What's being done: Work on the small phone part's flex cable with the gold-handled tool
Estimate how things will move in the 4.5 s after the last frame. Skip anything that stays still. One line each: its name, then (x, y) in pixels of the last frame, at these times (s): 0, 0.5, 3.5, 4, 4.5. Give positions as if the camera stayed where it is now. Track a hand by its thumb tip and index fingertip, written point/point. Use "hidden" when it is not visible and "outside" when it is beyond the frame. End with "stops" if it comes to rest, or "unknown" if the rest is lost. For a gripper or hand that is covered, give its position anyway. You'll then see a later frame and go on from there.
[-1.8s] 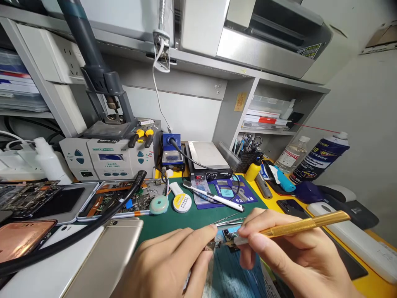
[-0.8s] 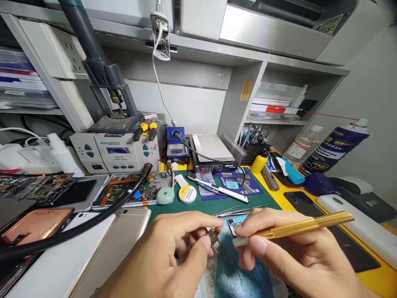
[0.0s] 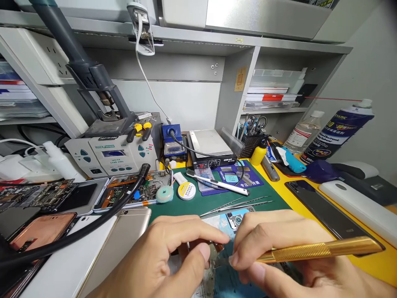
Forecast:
gold-handled precision knife: (304, 252) (314, 254) hidden hidden (312, 265)
small metal phone part with copper flex cable: (212, 248) (219, 249) (217, 268) (220, 276) (223, 284)
left hand: (206, 247)/(232, 245) (228, 242)/(233, 234) (226, 255)/(235, 250) unknown

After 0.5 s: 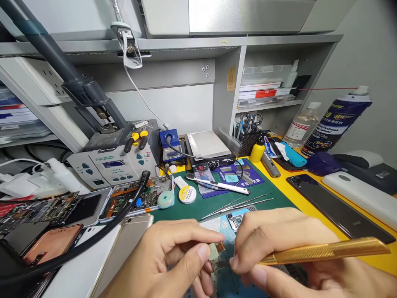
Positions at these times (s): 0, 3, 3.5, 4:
gold-handled precision knife: (307, 252) hidden hidden (297, 265)
small metal phone part with copper flex cable: (215, 252) (207, 272) (212, 280) (216, 288)
left hand: (221, 245)/(229, 236) (211, 260)/(228, 253) unknown

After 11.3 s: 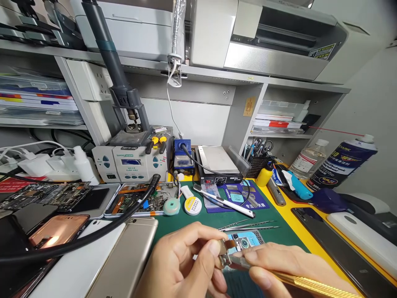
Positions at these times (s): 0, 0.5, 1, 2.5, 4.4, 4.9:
gold-handled precision knife: hidden (290, 251) (286, 246) (280, 240) hidden hidden

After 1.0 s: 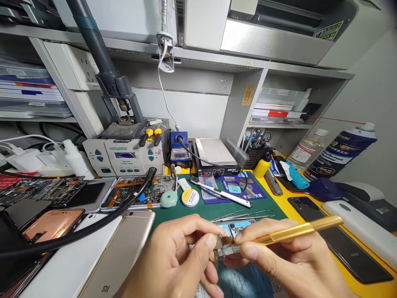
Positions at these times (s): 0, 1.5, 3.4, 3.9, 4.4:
gold-handled precision knife: (282, 235) (276, 229) hidden hidden (282, 241)
right hand: (239, 249)/(235, 255) (238, 240)/(233, 254) unknown

